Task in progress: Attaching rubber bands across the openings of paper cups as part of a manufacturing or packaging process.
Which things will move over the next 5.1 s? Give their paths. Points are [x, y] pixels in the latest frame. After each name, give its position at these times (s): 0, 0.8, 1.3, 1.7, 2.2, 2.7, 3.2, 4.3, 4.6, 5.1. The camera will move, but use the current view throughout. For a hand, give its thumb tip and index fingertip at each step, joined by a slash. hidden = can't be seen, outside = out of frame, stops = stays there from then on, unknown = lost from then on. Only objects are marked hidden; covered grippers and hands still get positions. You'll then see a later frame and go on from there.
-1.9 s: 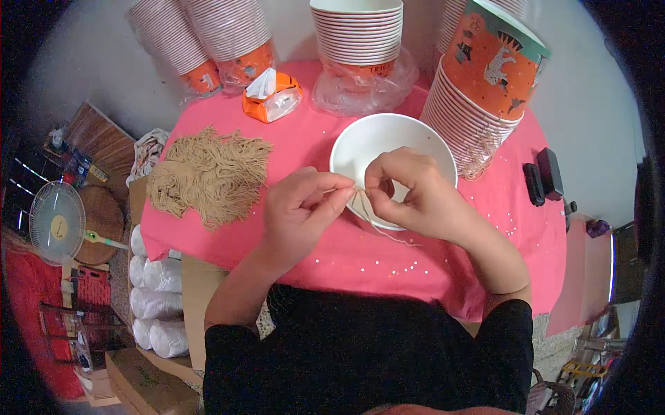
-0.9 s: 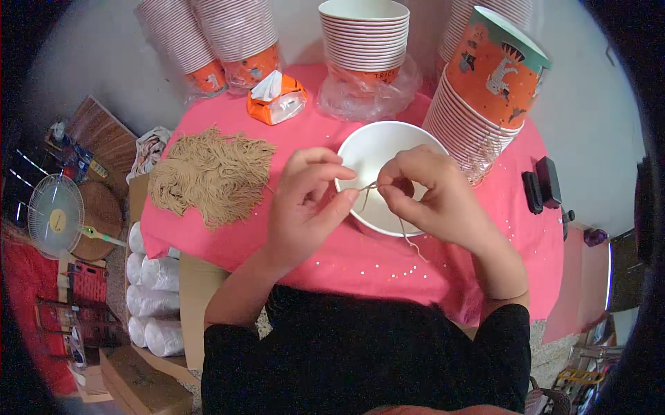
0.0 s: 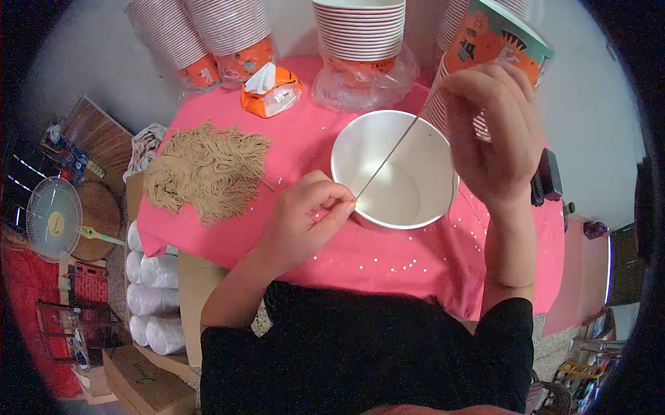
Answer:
orange paper bucket with white inside: [394, 170] [363, 162] [366, 176] [366, 176] [363, 174] [367, 176] [368, 175] stops
tan twine string: [416, 122] [383, 106] [356, 108] [341, 127] [329, 142] [333, 158] [337, 161] [375, 158] [340, 145] [360, 168]
left hand: [347, 205]/[348, 201] [305, 143]/[310, 140] [347, 176]/[358, 168] [343, 160]/[354, 153] [314, 170]/[311, 163] [316, 171]/[312, 170] [320, 172]/[316, 169] [324, 176]/[323, 177] [349, 194]/[349, 185] [342, 210]/[338, 197]
right hand: [443, 96]/[448, 83] [405, 104]/[389, 89] [375, 66]/[357, 56] [364, 79]/[349, 70] [350, 120]/[344, 110] [357, 119]/[354, 114] [357, 116]/[354, 111] [397, 141]/[400, 142] [369, 209]/[347, 173] [378, 193]/[373, 191]

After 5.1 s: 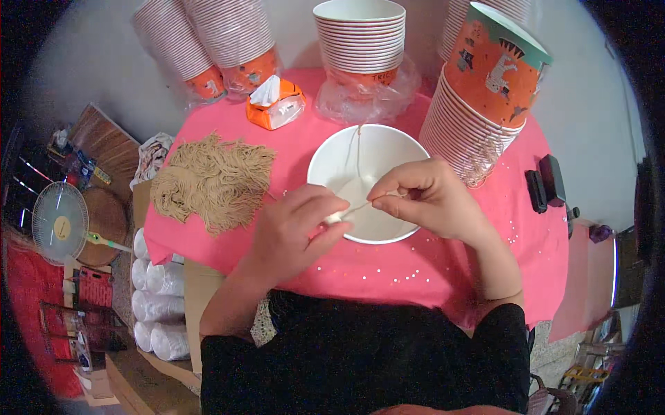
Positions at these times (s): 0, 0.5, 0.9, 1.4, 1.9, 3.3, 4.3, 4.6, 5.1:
orange paper bucket with white inside: [369, 184] [377, 175] [382, 175] [382, 175] [380, 174] [378, 170] [374, 162] [379, 158] [379, 153]
tan twine string: [362, 182] [366, 182] [369, 186] [370, 185] [369, 182] [377, 178] [377, 170] [396, 147] [399, 156]
left hand: [345, 223]/[341, 210] [315, 238]/[331, 228] [318, 242]/[336, 230] [315, 244]/[334, 231] [315, 242]/[331, 228] [317, 239]/[334, 225] [322, 212]/[330, 196] [343, 190]/[333, 178] [335, 191]/[334, 188]
right hand: [379, 206]/[375, 204] [403, 223]/[404, 218] [408, 221]/[408, 216] [408, 222]/[410, 219] [409, 229]/[410, 225] [397, 232]/[395, 227] [398, 237]/[391, 226] [384, 199]/[381, 194] [357, 203]/[352, 190]

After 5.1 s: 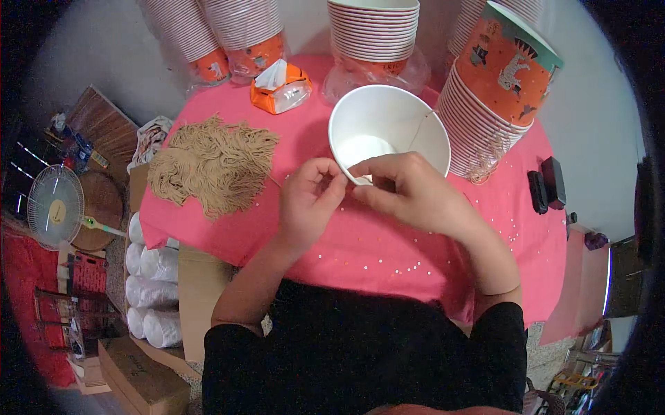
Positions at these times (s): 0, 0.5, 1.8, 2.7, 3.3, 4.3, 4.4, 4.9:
orange paper bucket with white inside: [389, 140] [367, 145] [364, 151] stops
tan twine string: [408, 145] [315, 155] [298, 160] [315, 168] [331, 164] [330, 163] [338, 157] [327, 172]
left hand: [340, 177]/[339, 174] [272, 131]/[268, 130] [250, 122]/[246, 116] [298, 147]/[306, 152] [316, 159]/[321, 158] [323, 170]/[331, 172] [322, 170]/[329, 169] [321, 174]/[325, 171]
right hand: [363, 190]/[359, 176] [358, 151]/[353, 138] [320, 168]/[329, 172] [343, 173]/[335, 156] [337, 153]/[337, 147] [343, 161]/[343, 156] [351, 156]/[352, 151] [340, 173]/[342, 167]

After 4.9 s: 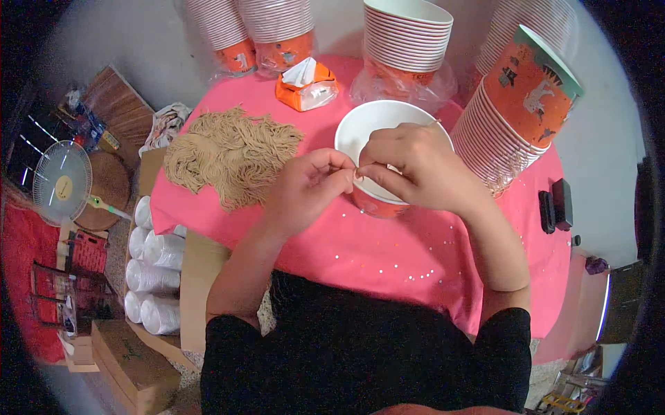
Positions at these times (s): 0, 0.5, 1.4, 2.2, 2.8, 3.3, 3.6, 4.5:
orange paper bucket with white inside: [392, 158] [393, 158] [395, 158] [395, 159] [389, 160] [389, 155] [386, 156] [388, 178]
tan twine string: [356, 173] [358, 172] [354, 175] [358, 174] [370, 170] [366, 171] [352, 160] [382, 158]
left hand: [350, 175]/[353, 173] [351, 176]/[351, 173] [341, 176]/[340, 175] [348, 177]/[350, 171] [348, 180]/[349, 177] [355, 177]/[353, 166] [341, 171]/[339, 168] [339, 162]/[340, 151]
right hand: [370, 175]/[373, 170] [363, 173]/[369, 176] [360, 176]/[359, 174] [370, 180]/[376, 176] [388, 172]/[388, 169] [376, 178]/[373, 168] [375, 171]/[367, 150] [450, 227]/[442, 176]

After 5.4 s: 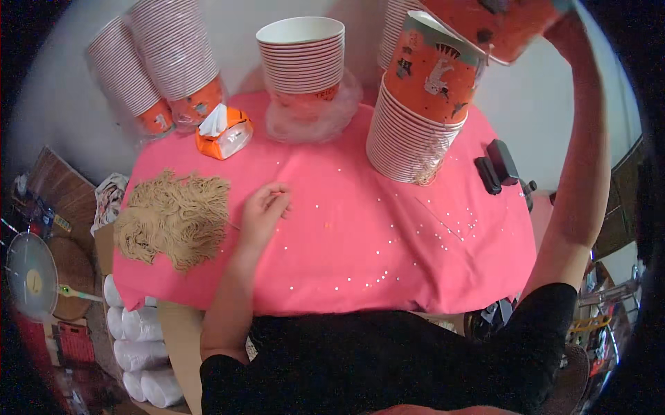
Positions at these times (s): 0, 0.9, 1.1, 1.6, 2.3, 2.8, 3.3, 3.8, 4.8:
orange paper bucket with white inside: [300, 32] [300, 32] [300, 32] [292, 32] [294, 20] [256, 71] [296, 166] [300, 174] [301, 174]
tan twine string: hidden hidden hidden hidden hidden hidden [239, 222] [254, 233] [289, 259]
left hand: [286, 195]/[289, 189] [288, 203]/[291, 197] [291, 204]/[293, 198] [304, 207]/[305, 202] [315, 211]/[317, 207] [260, 212]/[258, 207] [235, 228]/[233, 223] [261, 239]/[260, 236] [327, 287]/[324, 284]

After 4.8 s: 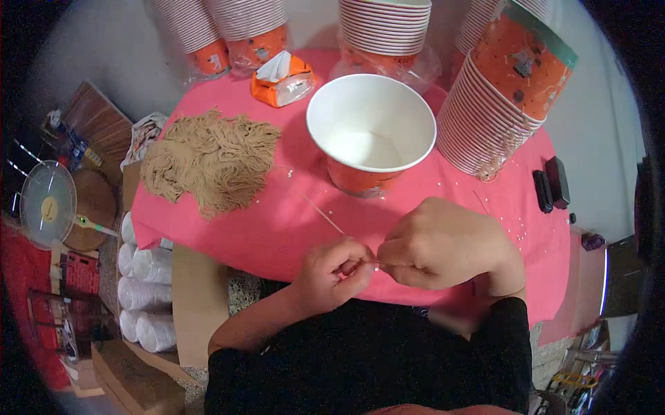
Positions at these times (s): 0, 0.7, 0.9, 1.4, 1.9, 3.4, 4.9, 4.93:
orange paper bucket with white inside: [370, 132] [375, 139] [376, 138] [388, 131] [387, 132] [386, 134] [403, 140] [403, 140]
tan twine string: [335, 225] [299, 177] [357, 170] [347, 165] [345, 169] [350, 177] [455, 157] [466, 160]
left hand: [368, 266]/[366, 262] [332, 207]/[331, 207] [346, 176]/[340, 170] [366, 173]/[351, 159] [360, 172]/[349, 162] [350, 181]/[344, 181] [290, 180]/[290, 177] [292, 184]/[293, 182]
right hand: [397, 264]/[398, 257] [412, 155]/[402, 141] [410, 162]/[391, 148] [395, 184]/[382, 167] [396, 189]/[386, 178] [384, 179]/[377, 163] [576, 146]/[579, 137] [579, 149]/[582, 143]

